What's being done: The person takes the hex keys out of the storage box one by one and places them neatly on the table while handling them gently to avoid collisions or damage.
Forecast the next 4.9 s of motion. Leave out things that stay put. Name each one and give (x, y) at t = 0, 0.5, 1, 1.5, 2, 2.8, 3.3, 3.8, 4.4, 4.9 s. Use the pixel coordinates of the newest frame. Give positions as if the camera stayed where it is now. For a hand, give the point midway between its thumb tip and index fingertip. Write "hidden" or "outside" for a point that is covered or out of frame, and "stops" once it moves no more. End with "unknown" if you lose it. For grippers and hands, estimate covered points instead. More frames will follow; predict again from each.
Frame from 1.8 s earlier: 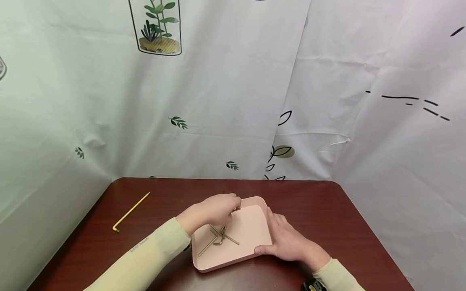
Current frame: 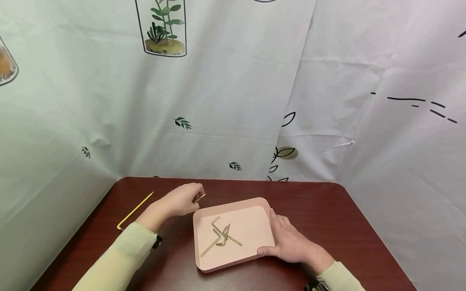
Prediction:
small metal hex key: (199, 198) (191, 201) (181, 205) (175, 207) (171, 207) (164, 207) (161, 206) (158, 207) (152, 208) (149, 206)
left hand: (191, 203) (183, 207) (173, 211) (167, 213) (163, 214) (156, 214) (153, 212) (148, 212) (142, 211) (139, 210)

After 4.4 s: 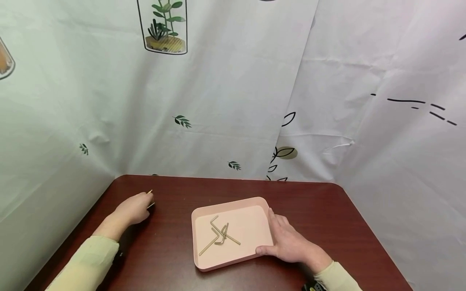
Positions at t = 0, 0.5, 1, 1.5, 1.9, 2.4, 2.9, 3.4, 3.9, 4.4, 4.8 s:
small metal hex key: (151, 206) (147, 205) (145, 204) (144, 205) (144, 205) (144, 205) (144, 205) (144, 205) (138, 211) stops

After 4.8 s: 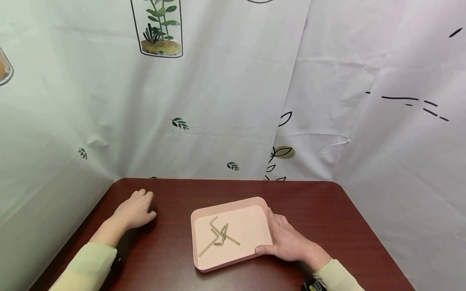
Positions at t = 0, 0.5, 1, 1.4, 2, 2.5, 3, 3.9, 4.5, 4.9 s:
left hand: (146, 208) (152, 207) (158, 208) (164, 209) (172, 209) (184, 207) (195, 210) (212, 219) (218, 227) (219, 233)

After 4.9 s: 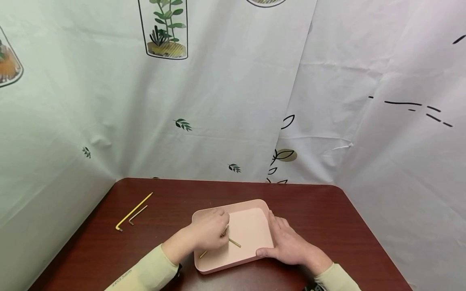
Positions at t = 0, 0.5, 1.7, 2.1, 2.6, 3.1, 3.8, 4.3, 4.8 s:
medium metal hex key: (226, 230) hidden hidden hidden hidden (230, 231) (229, 230) (228, 225) (225, 220)
left hand: (220, 235) (221, 241) (221, 243) (221, 241) (219, 240) (219, 239) (218, 239) (215, 234) (216, 226)

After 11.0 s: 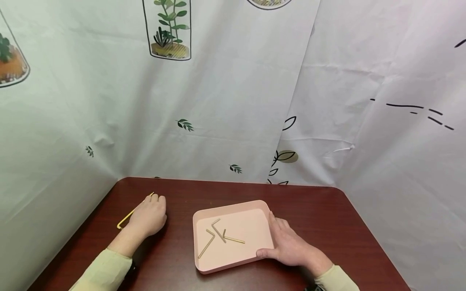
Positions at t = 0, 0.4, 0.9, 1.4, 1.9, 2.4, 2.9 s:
left hand: (155, 212) (160, 213) (170, 212) (176, 210) (186, 211) (197, 216) (206, 222)

